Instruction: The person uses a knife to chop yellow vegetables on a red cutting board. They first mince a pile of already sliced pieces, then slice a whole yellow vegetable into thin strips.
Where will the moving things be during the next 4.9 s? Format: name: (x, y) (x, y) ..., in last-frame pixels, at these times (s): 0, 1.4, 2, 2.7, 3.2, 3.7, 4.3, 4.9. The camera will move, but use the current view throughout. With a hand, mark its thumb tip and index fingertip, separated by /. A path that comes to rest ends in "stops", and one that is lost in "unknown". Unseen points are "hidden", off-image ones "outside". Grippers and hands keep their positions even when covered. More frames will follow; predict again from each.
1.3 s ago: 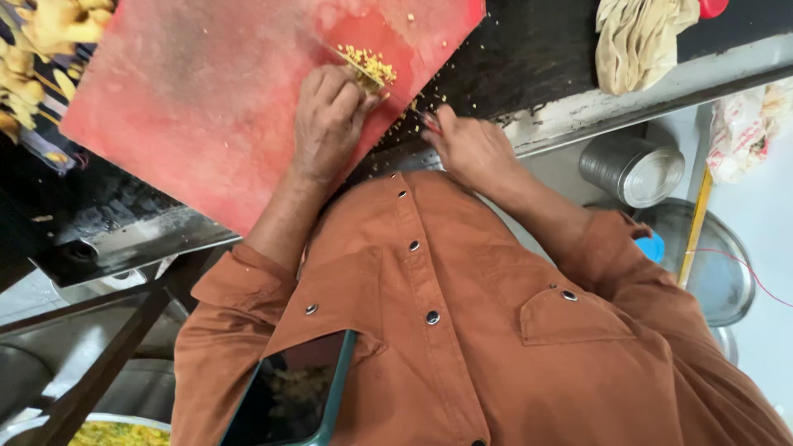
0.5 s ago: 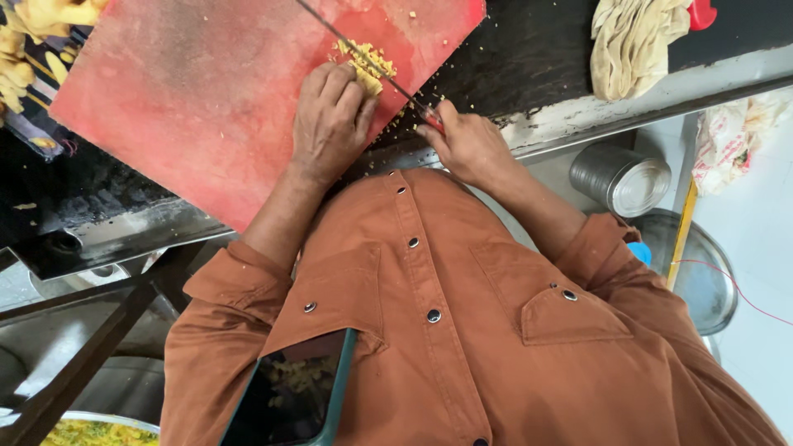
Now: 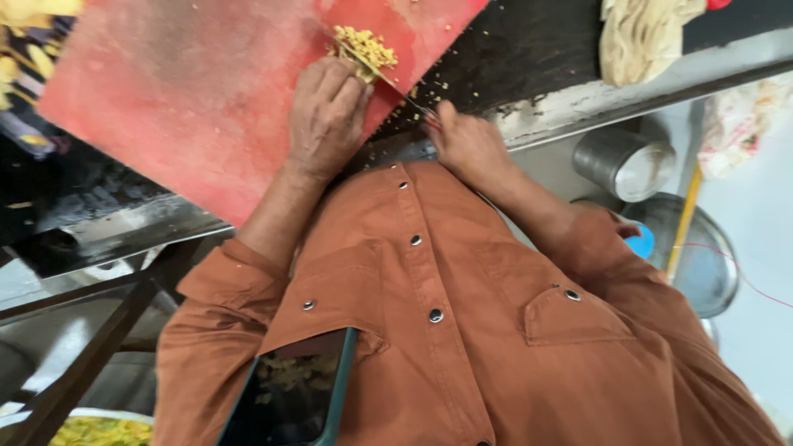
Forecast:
red-handled knife: (385, 79) (376, 76) (391, 89) (391, 92) (380, 78) (379, 72) (390, 86) (370, 70)
left hand: (370, 87)/(366, 80) (374, 96)/(365, 91) (370, 92)/(361, 89) (365, 87)/(359, 82) (371, 93)/(362, 90) (373, 98)/(354, 90) (357, 93)/(349, 82) (357, 84)/(352, 91)
right hand: (429, 125)/(451, 119) (428, 123)/(447, 116) (448, 144)/(471, 136) (430, 133)/(453, 121) (429, 130)/(453, 122) (422, 135)/(443, 128) (433, 138)/(457, 129) (417, 123)/(439, 114)

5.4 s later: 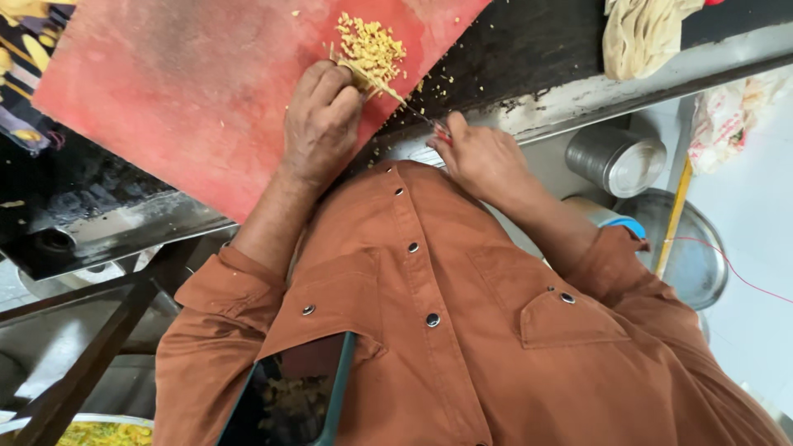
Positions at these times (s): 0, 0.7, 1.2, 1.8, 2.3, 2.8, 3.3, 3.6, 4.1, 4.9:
red-handled knife: (389, 90) (367, 80) (386, 70) (400, 71) (402, 76) (398, 88) (394, 95) (384, 84) (382, 83) (387, 91)
bundle of yellow ginger strips: (359, 79) (359, 84) (365, 88) (354, 99) (357, 85) (350, 71) (349, 73) (353, 72) stops
left hand: (357, 95)/(357, 96) (372, 103)/(361, 103) (368, 98)/(350, 99) (340, 83)/(327, 71) (378, 102)/(350, 80) (363, 93)/(356, 85) (358, 88)/(353, 85) (361, 88)/(355, 84) (362, 90)/(358, 85) (360, 94)/(351, 90)
right hand: (431, 142)/(456, 133) (415, 132)/(440, 121) (430, 140)/(453, 135) (433, 142)/(452, 134) (432, 142)/(454, 136) (436, 142)/(455, 129) (440, 147)/(461, 135) (424, 135)/(449, 125) (420, 131)/(442, 120) (434, 143)/(460, 130)

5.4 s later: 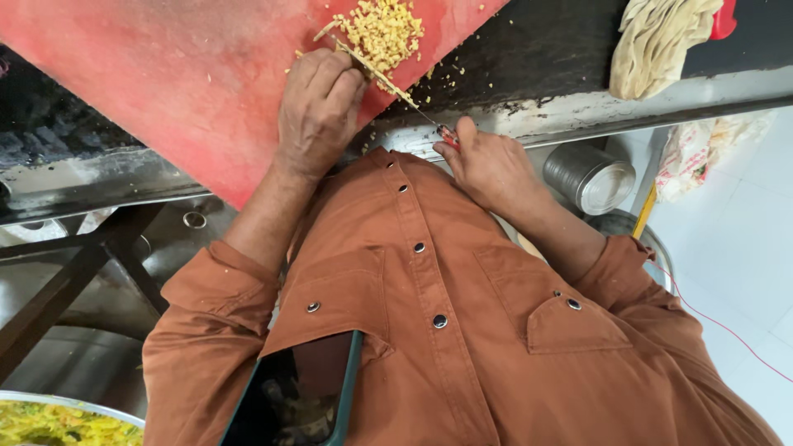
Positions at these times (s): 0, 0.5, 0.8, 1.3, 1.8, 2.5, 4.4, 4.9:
red-handled knife: (396, 90) (379, 63) (388, 64) (396, 66) (382, 79) (366, 63) (445, 38) (450, 43)
bundle of yellow ginger strips: (357, 64) (349, 65) (344, 65) (341, 59) (340, 53) (337, 50) (312, 75) (312, 75)
left hand: (362, 82)/(360, 72) (351, 68)/(337, 69) (328, 60)/(320, 44) (325, 60)/(317, 36) (336, 68)/(334, 62) (341, 65)/(333, 60) unknown
right hand: (440, 147)/(467, 138) (421, 133)/(442, 124) (423, 132)/(445, 126) (426, 132)/(449, 125) (423, 133)/(445, 125) (409, 118)/(432, 110) (445, 104)/(466, 106) (447, 105)/(466, 109)

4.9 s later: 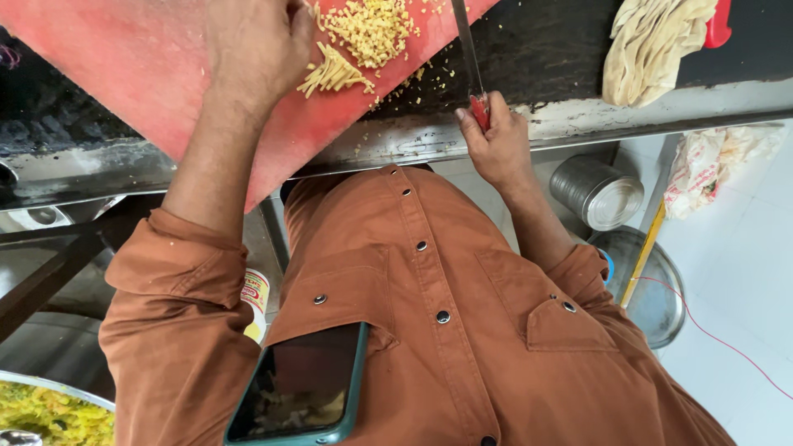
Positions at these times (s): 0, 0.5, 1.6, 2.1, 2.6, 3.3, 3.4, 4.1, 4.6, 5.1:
red-handled knife: (468, 52) (470, 56) (395, 77) (390, 70) (393, 76) (387, 73) (379, 69) (387, 79) (381, 68) (380, 72)
bundle of yellow ginger strips: (333, 72) (333, 72) (344, 36) (348, 35) (353, 46) (356, 48) (353, 51) (346, 49) (349, 49) (351, 56)
left hand: (307, 13)/(294, 9) (305, 33)/(299, 28) (344, 56)/(339, 50) (348, 59)/(348, 53) (351, 63)/(351, 54) (347, 63)/(349, 54) (350, 64)/(350, 54) (337, 59)/(332, 52) stops
right hand: (461, 112)/(478, 116) (461, 113)/(478, 115) (433, 138)/(453, 128) (427, 130)/(449, 121) (438, 141)/(462, 131) (428, 135)/(454, 129) (422, 131)/(446, 123) (433, 142)/(458, 134) (420, 130)/(443, 119) (418, 128)/(442, 119)

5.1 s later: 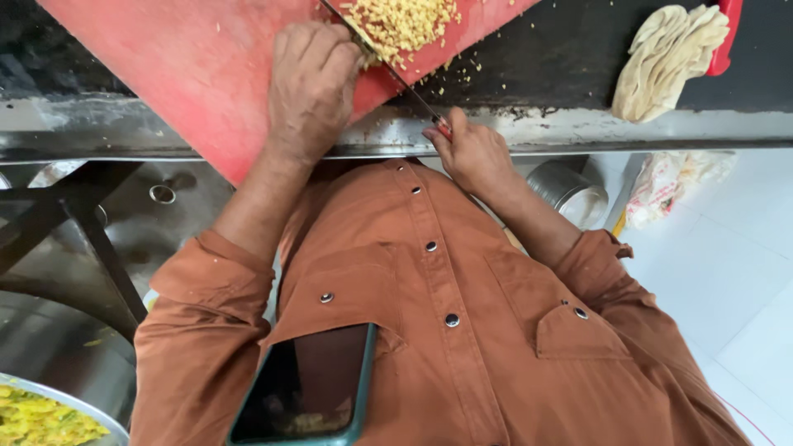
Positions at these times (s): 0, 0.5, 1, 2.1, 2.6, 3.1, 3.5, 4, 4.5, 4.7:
red-handled knife: (388, 67) (391, 73) (392, 73) (386, 67) (383, 70) (416, 59) (430, 60) (432, 68) (422, 72) (411, 74)
bundle of yellow ginger strips: (364, 51) (353, 43) (348, 38) (345, 36) (342, 37) (335, 51) (335, 51) (335, 48) (339, 40) (346, 38)
left hand: (353, 55)/(349, 51) (341, 57)/(341, 48) (341, 54)/(340, 48) (339, 56)/(338, 48) (341, 58)/(339, 54) (314, 29)/(317, 19) unknown
right hand: (425, 129)/(449, 120) (436, 141)/(462, 134) (431, 138)/(456, 132) (423, 134)/(450, 126) (425, 136)/(451, 128) (435, 129)/(457, 128) (443, 133)/(464, 134) (440, 133)/(465, 132) (435, 137)/(458, 135) (434, 134)/(455, 128)

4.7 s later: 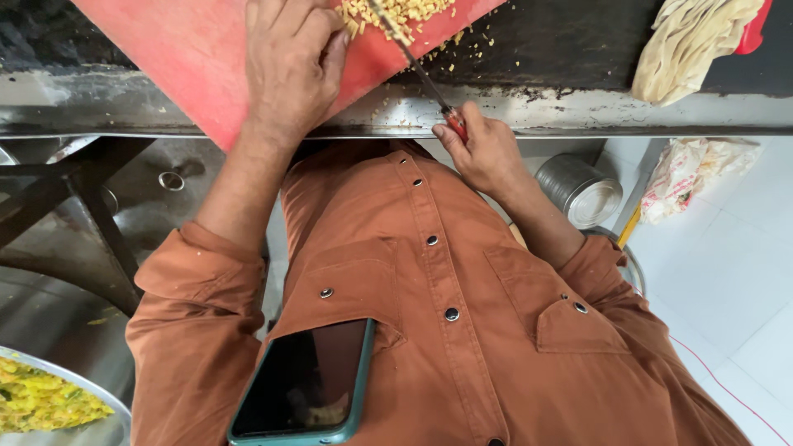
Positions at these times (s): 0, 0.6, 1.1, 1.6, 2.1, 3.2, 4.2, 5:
red-handled knife: (415, 64) (390, 55) (389, 57) (400, 60) (405, 56) (417, 62) (386, 54) (381, 51)
bundle of yellow ginger strips: (347, 26) (348, 21) (351, 26) (356, 29) (348, 41) (353, 29) (355, 6) (353, 10)
left hand: (335, 41)/(332, 34) (334, 41)/(334, 36) (339, 39)/(336, 37) (345, 54)/(336, 38) (368, 71)/(341, 31) (358, 46)/(351, 12) (362, 36)/(363, 27) (363, 41)/(362, 32)
right hand: (437, 128)/(460, 122) (425, 118)/(448, 107) (425, 120)/(449, 110) (434, 125)/(459, 115) (433, 127)/(457, 118) (433, 123)/(453, 117) (412, 118)/(433, 113) (413, 121)/(436, 117)

